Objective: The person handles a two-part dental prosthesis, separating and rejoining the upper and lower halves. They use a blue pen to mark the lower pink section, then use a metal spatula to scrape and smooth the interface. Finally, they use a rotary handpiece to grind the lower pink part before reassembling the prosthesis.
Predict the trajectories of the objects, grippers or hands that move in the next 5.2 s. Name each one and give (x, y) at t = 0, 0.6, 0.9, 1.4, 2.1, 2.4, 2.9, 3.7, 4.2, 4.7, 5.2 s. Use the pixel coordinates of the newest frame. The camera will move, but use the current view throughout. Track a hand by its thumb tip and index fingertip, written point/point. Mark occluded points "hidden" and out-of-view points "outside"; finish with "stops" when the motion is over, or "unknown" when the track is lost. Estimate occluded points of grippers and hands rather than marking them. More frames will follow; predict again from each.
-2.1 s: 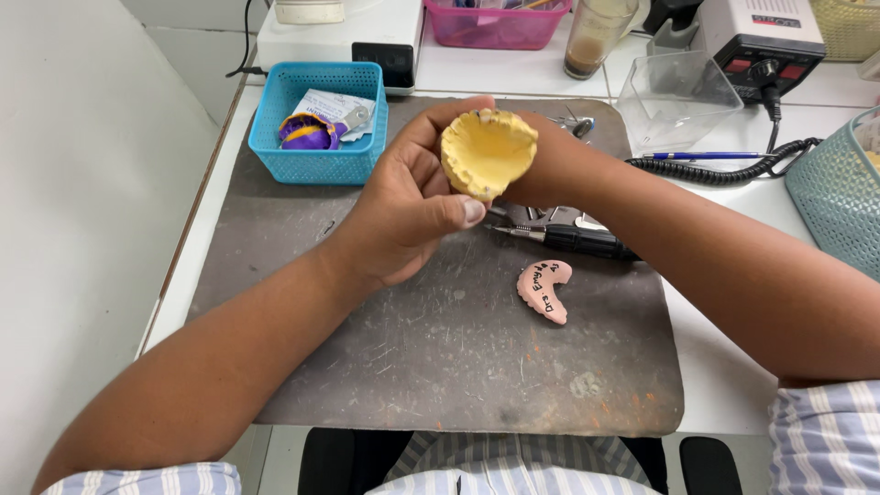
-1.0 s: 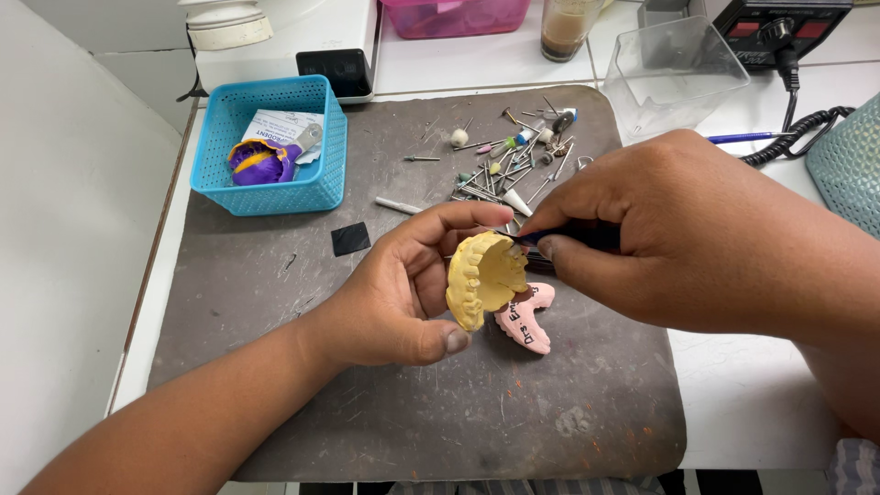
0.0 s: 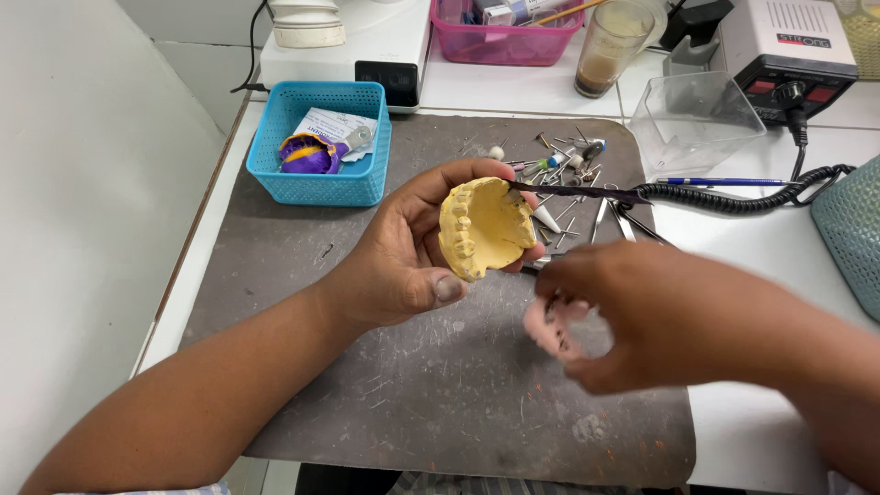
yellow upper dental cast: (485, 227) (500, 251) (493, 249) (500, 241) (511, 237) (515, 227) (481, 237) (507, 275) (512, 266) (512, 266) (515, 281)
pink lower dental cast: (553, 327) (591, 232) (547, 256) (538, 254) (544, 246) (547, 242) (493, 275) (502, 307) (507, 298) (514, 304) (511, 312)
red and blue articulating paper strip: (575, 191) (553, 222) (521, 198) (542, 172) (554, 174) (572, 162) (572, 215) (572, 301) (565, 294) (560, 293) (565, 315)
left hand: (465, 288)/(508, 174) (490, 315)/(510, 206) (501, 318)/(501, 187) (507, 313)/(477, 223) (503, 308)/(487, 224) (510, 321)/(502, 205) (519, 306)/(488, 215) (515, 350)/(521, 255) (505, 343)/(507, 254) (505, 350)/(487, 262) (523, 341)/(499, 267)
right hand: (573, 353)/(545, 284) (603, 306)/(568, 159) (540, 320)/(553, 188) (521, 310)/(551, 192) (524, 300)/(561, 188) (519, 290)/(568, 185) (515, 290)/(568, 184) (525, 337)/(536, 235) (523, 317)/(538, 225) (518, 325)/(530, 216) (520, 298)/(527, 226)

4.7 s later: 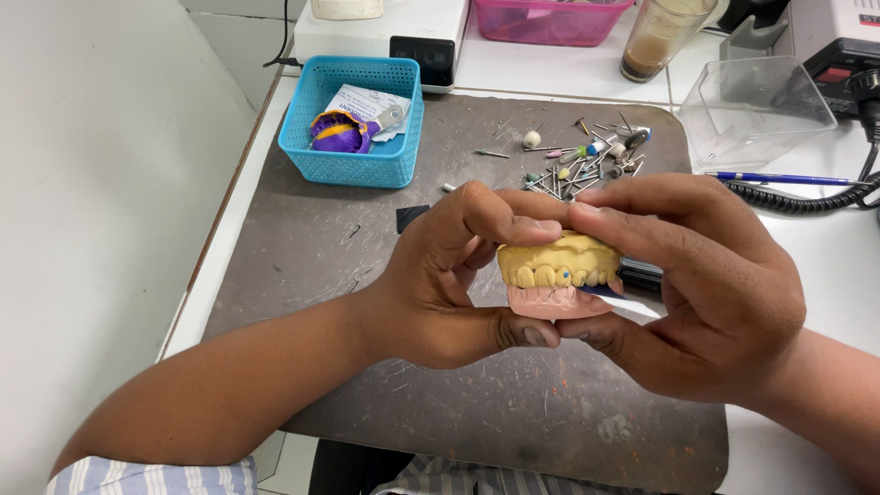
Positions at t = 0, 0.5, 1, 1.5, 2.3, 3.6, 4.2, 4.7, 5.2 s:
yellow upper dental cast: (557, 261) (559, 278) (556, 284) (557, 267) (568, 259) (537, 253) (542, 259) (523, 263) (515, 264)
pink lower dental cast: (555, 302) (553, 311) (550, 320) (555, 305) (560, 295) (538, 285) (531, 287) stops
red and blue articulating paper strip: (609, 294) (613, 318) (614, 330) (618, 307) (624, 305) hidden hidden hidden hidden
left hand: (542, 350)/(530, 256) (562, 341)/(545, 263) (563, 350)/(547, 269) (558, 342)/(547, 257) (552, 331)/(551, 246) (559, 323)/(562, 226) (551, 304)/(574, 223) (568, 314)/(552, 224) (571, 314)/(536, 225)
right hand: (560, 325)/(582, 209) (562, 296)/(579, 220) (563, 301)/(580, 227) (552, 304)/(580, 221) (564, 298)/(603, 216) (561, 301)/(572, 205) (549, 286)/(560, 222) (541, 284)/(566, 205) (542, 300)/(578, 273)

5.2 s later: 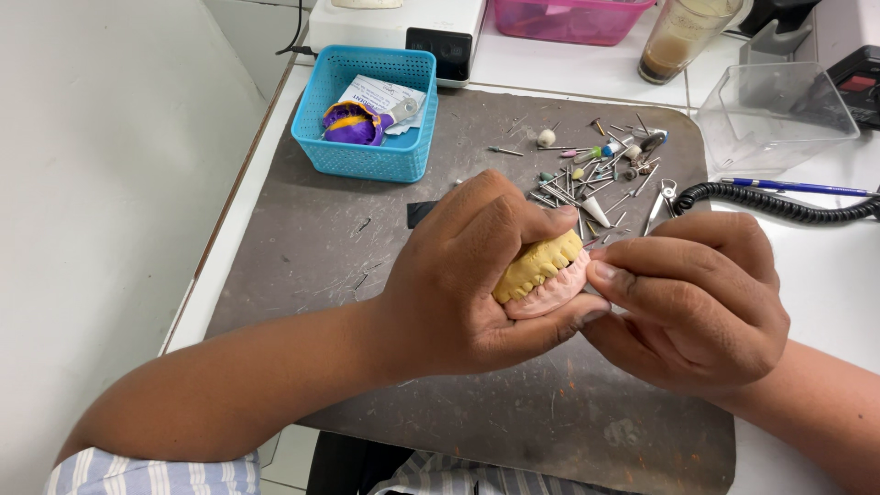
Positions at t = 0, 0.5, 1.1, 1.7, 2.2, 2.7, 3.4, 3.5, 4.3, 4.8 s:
yellow upper dental cast: (539, 264) (556, 268) (557, 265) (563, 265) (568, 274) (578, 255) (570, 235) (562, 207) (601, 240) (584, 205)
pink lower dental cast: (551, 290) (562, 297) (567, 294) (576, 291) (578, 299) (580, 282) (576, 262) (573, 234) (632, 277) (575, 240)
red and blue articulating paper strip: hidden (605, 236) (607, 230) (612, 228) hidden hidden hidden (650, 196) (589, 282) (616, 232)
left hand: (594, 317)/(563, 225) (580, 324)/(568, 225) (600, 344)/(567, 229) (600, 343)/(574, 225) (608, 340)/(586, 237) (592, 323)/(606, 214) (581, 298)/(597, 195) (581, 279)/(579, 174) (568, 279)/(559, 218) (571, 272)/(582, 167)
right hand: (560, 302)/(601, 276) (570, 304)/(601, 256) (578, 307)/(596, 254) (585, 309)/(605, 251) (579, 309)/(603, 246) (573, 290)/(617, 241) (584, 284)/(641, 241) (602, 271)/(697, 223) (593, 286)/(638, 211) (593, 250)/(618, 177)

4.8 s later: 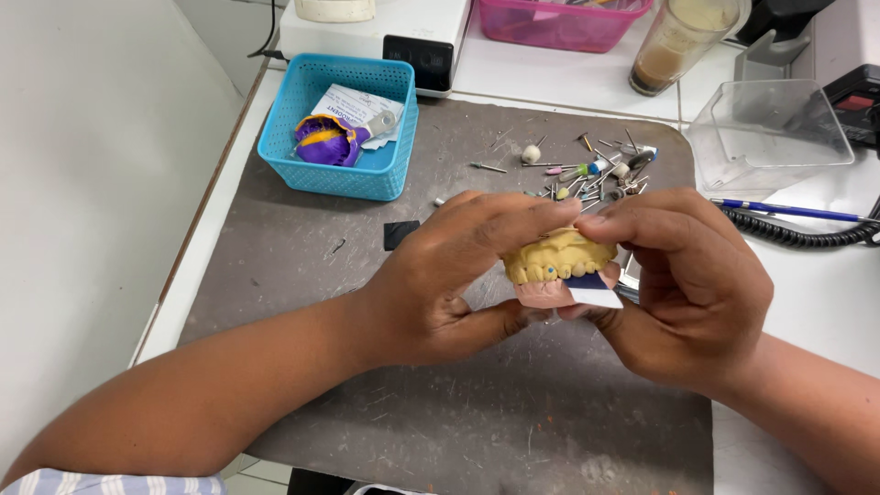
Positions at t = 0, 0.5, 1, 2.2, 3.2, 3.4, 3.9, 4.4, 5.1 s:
yellow upper dental cast: (558, 256) (522, 227) (541, 252) (537, 258) (542, 253) (545, 251) (542, 277) (525, 233) (532, 247)
pink lower dental cast: (547, 293) (549, 256) (564, 282) (577, 284) (574, 283) (574, 282) (535, 310) (562, 272) (530, 338)
red and blue articulating paper strip: (591, 287) (578, 222) (607, 233) (609, 211) (615, 223) (618, 229) (599, 295) (547, 299) (493, 303)
left hand: (544, 325)/(553, 222) (552, 328)/(521, 183) (524, 287)/(550, 202) (522, 320)/(556, 213) (533, 306)/(557, 204) (536, 305)/(556, 205) (540, 331)/(553, 245) (505, 229)/(531, 174) (511, 255)/(536, 195)
right hand: (568, 300)/(595, 227) (530, 318)/(608, 256) (536, 323)/(601, 259) (547, 339)/(610, 247) (539, 336)/(601, 261) (539, 331)/(601, 265) (541, 320)/(599, 307) (536, 304)/(611, 231) (563, 282)/(581, 223)

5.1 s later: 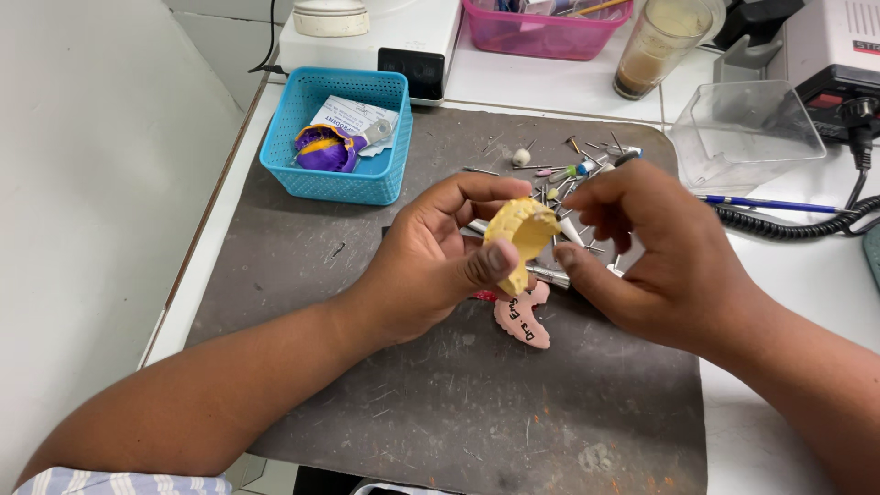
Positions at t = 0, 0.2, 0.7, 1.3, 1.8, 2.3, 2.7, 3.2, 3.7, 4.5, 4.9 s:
yellow upper dental cast: (520, 237) (534, 261) (474, 276) hidden hidden hidden (463, 253) stops
black rotary handpiece: (557, 279) (557, 279) (557, 279) (557, 279) (557, 279) (606, 284) (653, 272) (617, 326) (619, 336) (631, 394) (621, 345)
small ivory dental crown: hidden hidden (557, 237) (547, 253) (540, 266) (541, 258) (550, 307) (548, 311) (556, 331) (562, 350) (565, 359)
left hand: (499, 244)/(525, 190) (525, 289)/(542, 219) (481, 234)/(474, 235) (530, 277)/(542, 265) (529, 271)/(525, 272) (521, 264)/(534, 264) (531, 303)/(536, 306) (533, 332)/(524, 331) (539, 343)/(549, 326) (549, 345)/(567, 329) (551, 358)/(571, 302)
right hand: (554, 273)/(569, 216) (553, 266)/(568, 233) (560, 243)/(565, 226) (534, 280)/(549, 254) (545, 294)/(551, 256) (615, 303)/(626, 277) (631, 289)/(646, 257) (542, 353)/(625, 330) (554, 355)/(623, 335) (568, 348)/(589, 326) (555, 368)/(632, 349)

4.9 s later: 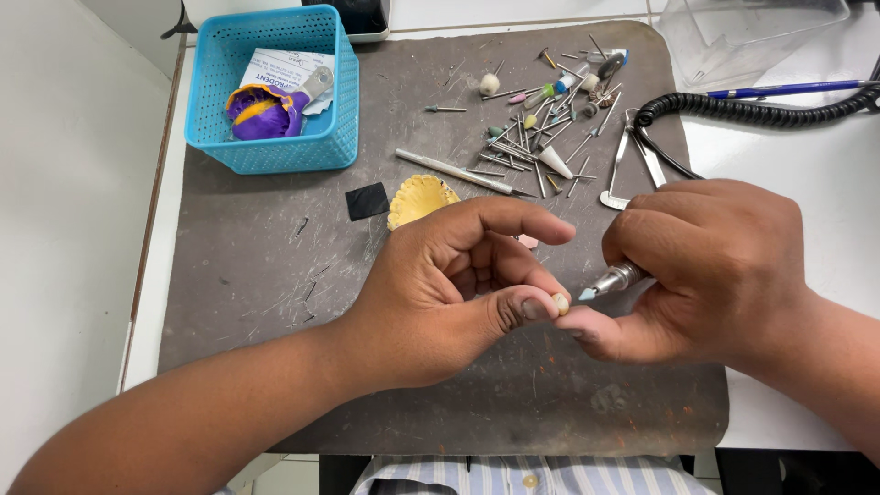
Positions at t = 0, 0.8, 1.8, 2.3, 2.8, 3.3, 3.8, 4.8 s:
black rotary handpiece: (624, 275) (611, 288) stops
small ivory dental crown: (561, 302) (559, 301) (563, 317) stops
left hand: (544, 304)/(561, 236) (546, 306)/(558, 242) (552, 316)/(564, 241) (552, 319)/(547, 234) stops
right hand: (552, 312)/(637, 277) (541, 322)/(639, 285) (540, 326)/(636, 285) (540, 321)/(628, 280) (543, 322)/(627, 280) (543, 325)/(628, 281) stops

